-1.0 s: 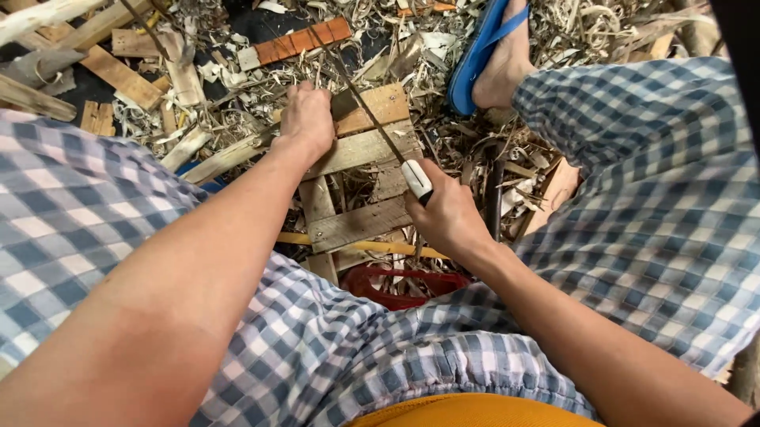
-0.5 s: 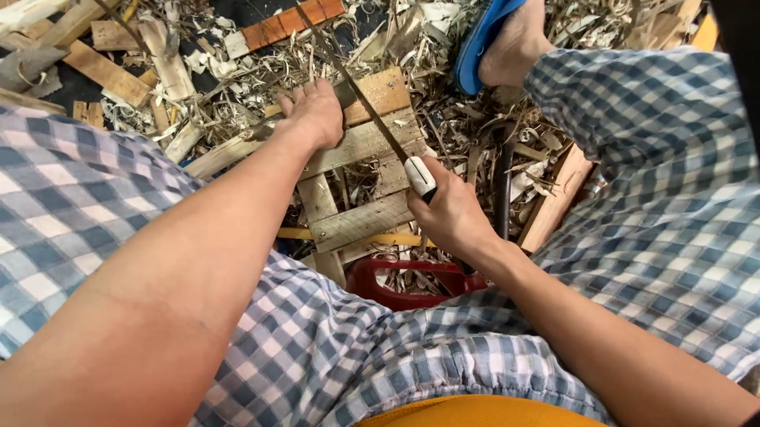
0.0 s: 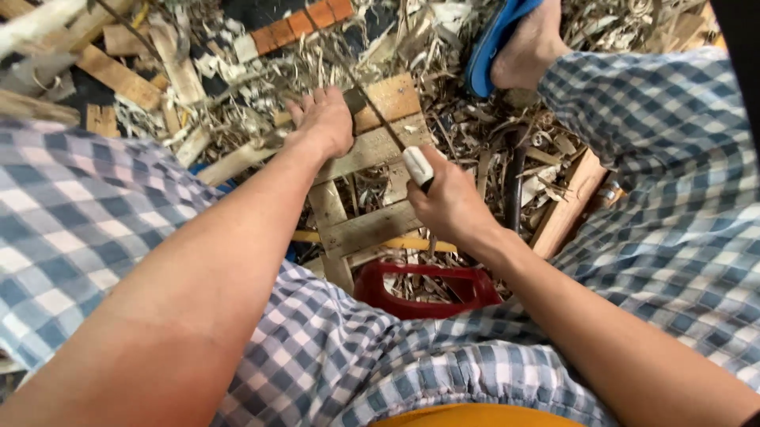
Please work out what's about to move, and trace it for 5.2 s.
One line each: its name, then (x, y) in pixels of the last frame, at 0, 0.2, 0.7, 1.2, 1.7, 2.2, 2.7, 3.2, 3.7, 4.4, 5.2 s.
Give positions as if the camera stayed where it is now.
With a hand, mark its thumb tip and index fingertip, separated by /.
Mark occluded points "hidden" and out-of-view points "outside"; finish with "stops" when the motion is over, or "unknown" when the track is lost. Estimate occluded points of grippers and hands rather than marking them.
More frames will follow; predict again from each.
hand saw with white and black handle: (380, 116) (387, 125) (371, 106) (394, 124) (382, 124) (369, 103) (378, 122) (408, 115) (437, 117) (410, 128) (417, 137)
partly peeled wooden stick: (249, 155) (247, 144) (252, 157) (249, 152) (250, 155) (250, 151) (248, 156) (244, 153) (243, 153) (225, 148) (209, 127)
left hand: (333, 124)/(326, 98) (324, 119)/(320, 96) (343, 137)/(327, 102) (334, 129)/(322, 102) (317, 137)/(326, 99) (334, 133)/(326, 100) (331, 136)/(326, 103) (332, 141)/(325, 101) (318, 136)/(318, 94) (252, 115)/(242, 123) (164, 125)/(182, 123)
right hand: (416, 186)/(411, 162) (422, 193)/(413, 165) (397, 172)/(396, 153) (433, 197)/(426, 178) (431, 196)/(423, 186) (416, 175)/(408, 152) (419, 195)/(411, 172) (437, 194)/(433, 159) (450, 188)/(452, 164) (439, 215)/(438, 171) (425, 212)/(427, 167)

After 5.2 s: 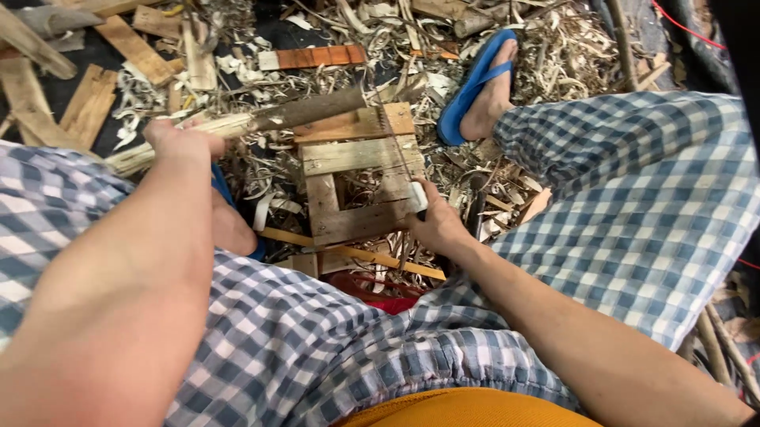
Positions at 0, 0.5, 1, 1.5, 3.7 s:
hand saw with white and black handle: (399, 152) (495, 96) hidden hidden hidden
partly peeled wooden stick: (208, 133) (171, 65) (192, 106) (185, 153) (134, 87)
left hand: (167, 122)/(183, 124) (107, 73)/(113, 68) (140, 82)/(173, 104) (154, 138)/(163, 139) (48, 62)/(97, 80)
right hand: (400, 220)/(406, 181) (497, 128)/(496, 125) outside (667, 92)/(678, 93) unknown

